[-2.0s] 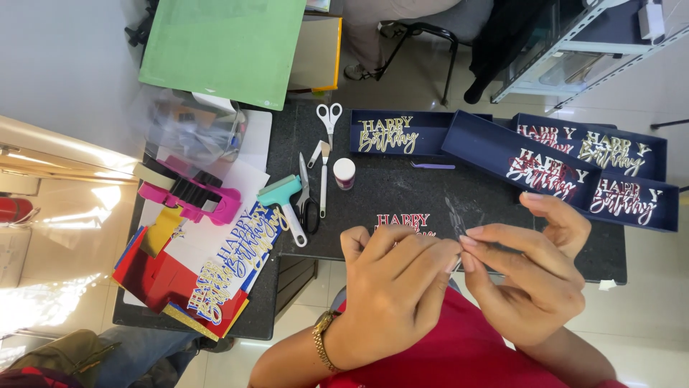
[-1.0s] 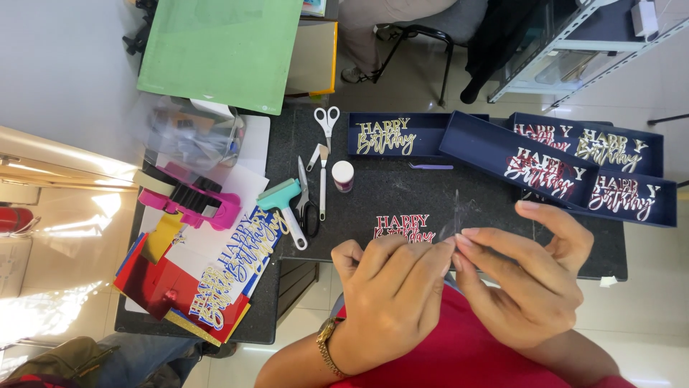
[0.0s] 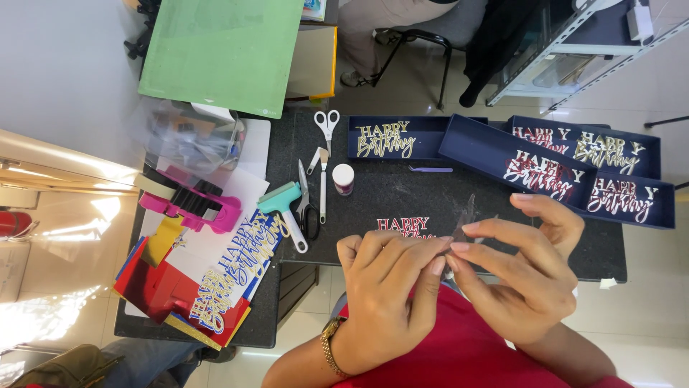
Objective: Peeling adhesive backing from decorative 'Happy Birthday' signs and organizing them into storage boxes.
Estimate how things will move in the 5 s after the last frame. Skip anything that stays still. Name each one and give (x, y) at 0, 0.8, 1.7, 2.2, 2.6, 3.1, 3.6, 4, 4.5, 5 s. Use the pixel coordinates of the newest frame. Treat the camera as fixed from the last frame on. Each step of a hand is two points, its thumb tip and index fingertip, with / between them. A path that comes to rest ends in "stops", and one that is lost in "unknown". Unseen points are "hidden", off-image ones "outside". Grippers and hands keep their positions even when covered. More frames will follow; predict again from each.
clear plastic backing film: (463, 221) (461, 220) (464, 227) (465, 218) (447, 226) (424, 246) (449, 199) (455, 225) (502, 232) (383, 230)
left hand: (434, 255)/(448, 245) (430, 246)/(442, 243) (423, 232)/(436, 224) (417, 221)/(432, 211) (441, 260)/(432, 214) (401, 262)/(399, 248) (355, 222)/(358, 245) (408, 205)/(430, 204) (488, 224)/(494, 207) (382, 239)/(384, 230)
right hand: (454, 244)/(460, 250) (450, 239)/(451, 244) (550, 298)/(548, 293) outside/(662, 287) (452, 241)/(447, 222) (452, 252)/(439, 246) (474, 220)/(473, 210) (491, 232)/(490, 225) (547, 239)/(547, 226) (519, 202)/(510, 197)

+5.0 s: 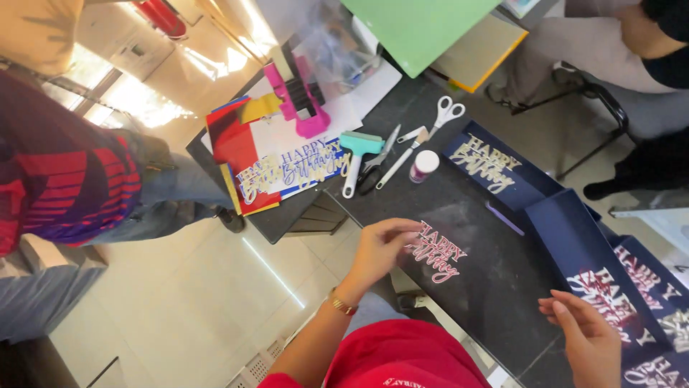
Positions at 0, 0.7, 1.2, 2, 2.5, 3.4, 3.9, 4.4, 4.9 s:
clear plastic backing film: (418, 232) (265, 172) (231, 153) (228, 138) (231, 129) stops
left hand: (412, 235)/(419, 230) (267, 169)/(271, 163) (225, 138)/(225, 134) (215, 122)/(207, 119) (197, 139)/(196, 133) (401, 264)/(421, 241) (401, 264)/(421, 241) (397, 268)/(419, 244) (405, 256)/(415, 219)
right hand: (557, 305)/(552, 295) (455, 272)/(452, 267) (427, 261)/(425, 257) (430, 259)/(428, 253) (432, 252)/(430, 246) (445, 273)/(457, 278) (443, 271)/(460, 276) (444, 279)/(459, 282) (447, 280)/(461, 282)

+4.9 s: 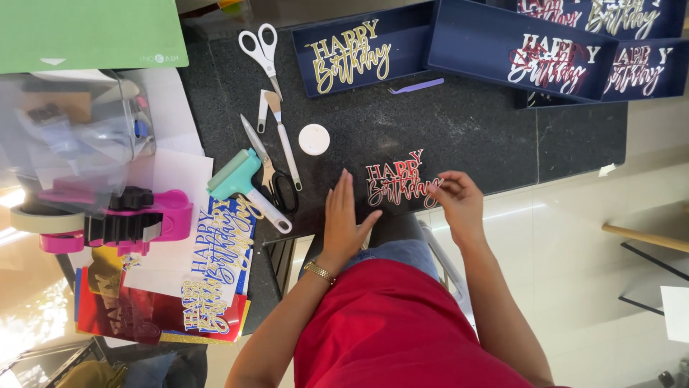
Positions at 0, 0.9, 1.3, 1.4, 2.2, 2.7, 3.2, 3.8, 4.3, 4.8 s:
red and white Happy Birthday sign: (401, 182) (353, 197) (359, 193) (363, 189) (363, 178) (355, 185) (358, 179) stops
left hand: (383, 213)/(353, 175) (338, 203)/(335, 195) (344, 197)/(345, 189) (348, 193)/(348, 185) (350, 182)/(346, 174) (343, 189)/(338, 182) (345, 196)/(325, 161) (416, 192)/(418, 156) stops
right hand: (429, 188)/(440, 176) (416, 156)/(424, 147) (414, 152)/(420, 151) (415, 152)/(422, 151) (422, 157)/(429, 147) (421, 150)/(428, 149) (428, 145)/(433, 145) (426, 157)/(429, 145) (423, 157)/(426, 150) (422, 153)/(426, 152)

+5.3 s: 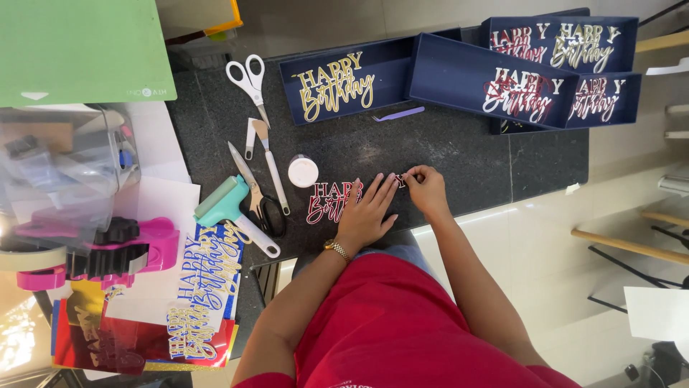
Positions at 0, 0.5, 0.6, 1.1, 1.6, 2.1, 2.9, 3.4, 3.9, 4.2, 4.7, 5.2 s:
red and white Happy Birthday sign: (339, 202) (339, 202) (339, 202) (339, 202) (339, 202) (339, 202) (339, 202) (339, 202) (339, 202) (339, 202) (335, 215) (367, 170)
red and white letter Y: (399, 180) (401, 181) (401, 181) (406, 184) (420, 210) (428, 232) (374, 205) (337, 180) (309, 212) (323, 218) (343, 227) (325, 236)
long navy box tray: (492, 81) (492, 81) (492, 81) (492, 81) (492, 81) (492, 81) (494, 83) (513, 101) (473, 172) (481, 178) stops
shiny red foil Happy Birthday cutout: (517, 94) (517, 94) (517, 94) (517, 94) (517, 94) (517, 94) (517, 94) (521, 107) (485, 175) (508, 180) stops
shiny foil letter Y: (557, 85) (557, 85) (557, 85) (557, 85) (557, 85) (557, 85) (557, 85) (604, 99) (546, 167) (554, 180) (543, 193) (543, 193)
left hand: (396, 212)/(398, 181) (397, 214)/(399, 182) (396, 214)/(398, 182) (404, 208)/(392, 180) (432, 228)/(427, 232) (449, 263)/(444, 267) (394, 232)/(393, 230) (364, 197)/(357, 195) (331, 218)/(328, 219) (348, 233)/(345, 232) (343, 248)/(340, 249) (326, 263)/(327, 265)
right hand: (405, 176)/(407, 175) (405, 180)/(408, 175) (406, 179)/(411, 173) (409, 184)/(419, 172) (449, 212)/(450, 206) (450, 248)/(446, 250) (483, 147)/(506, 84) (522, 148)/(537, 82) (480, 208)/(484, 160) (421, 205)/(420, 169) (353, 213)/(351, 189) (390, 160)/(387, 147)

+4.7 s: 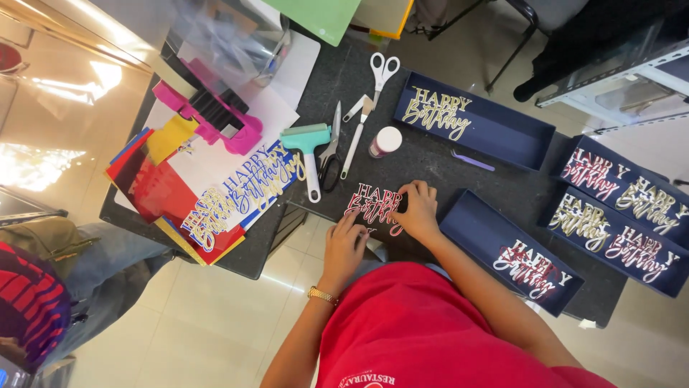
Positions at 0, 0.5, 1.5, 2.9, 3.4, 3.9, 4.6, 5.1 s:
red and white Happy Birthday sign: (376, 207) (428, 181) (509, 122) (502, 131) stops
red and white letter Y: (368, 230) (357, 219) (427, 182) (532, 133) stops
long navy box tray: (510, 252) (510, 252) (510, 252) (539, 239) (600, 211) (589, 216) (587, 219) (604, 220)
shiny red foil Happy Birthday cutout: (525, 268) (525, 268) (525, 268) (565, 255) (628, 229) (614, 233) (605, 236) (621, 238)
shiny foil letter Y: (564, 278) (564, 278) hidden (641, 260) outside (682, 242) (662, 247) (662, 247)
left hand: (367, 234)/(364, 233) (356, 224)/(356, 226) (445, 180)/(443, 179) (467, 193)/(464, 183) (546, 174)/(543, 162) (584, 218)/(597, 201) (586, 234)/(597, 219) (585, 232)/(596, 205)
right hand: (391, 215)/(401, 195) (450, 184)/(454, 172) (527, 129)/(530, 126) (653, 265)/(662, 260) (640, 265)/(660, 262) (632, 252)/(651, 256) (635, 256)/(647, 259) (669, 264)/(682, 264)

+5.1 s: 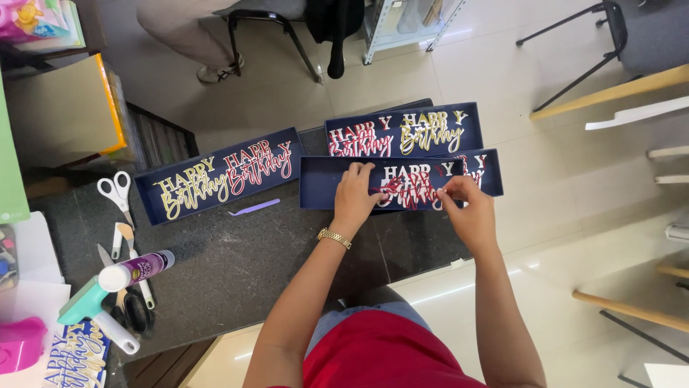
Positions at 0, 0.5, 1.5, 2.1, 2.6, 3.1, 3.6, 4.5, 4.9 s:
long navy box tray: (382, 183) (382, 183) (388, 176) (381, 179) (377, 194) (343, 247) (415, 227) (400, 158) (400, 158)
shiny red foil Happy Birthday cutout: (410, 185) (408, 191) (289, 264) stops
shiny foil letter Y: (448, 169) (448, 169) (449, 164) (428, 166) (401, 176) hidden hidden hidden hidden
small red looped cutout piece: hidden hidden (381, 189) (381, 189) (340, 205) (312, 200) (289, 197) (262, 262) (242, 265)
left hand: (383, 198)/(374, 170) (379, 198)/(375, 191) (300, 220)/(300, 213) (297, 186)/(287, 172) (277, 200)/(282, 188) (279, 199)/(281, 195) (276, 191)/(284, 183) (261, 261)/(258, 223) (231, 262)/(230, 231)
right hand: (439, 195)/(445, 190) (445, 203)/(453, 197) (440, 174)/(454, 169) (454, 177)/(463, 177) (448, 202)/(454, 178) (427, 281)/(421, 259) (515, 288)/(554, 290) (302, 246)/(303, 232) (248, 260)/(251, 259)

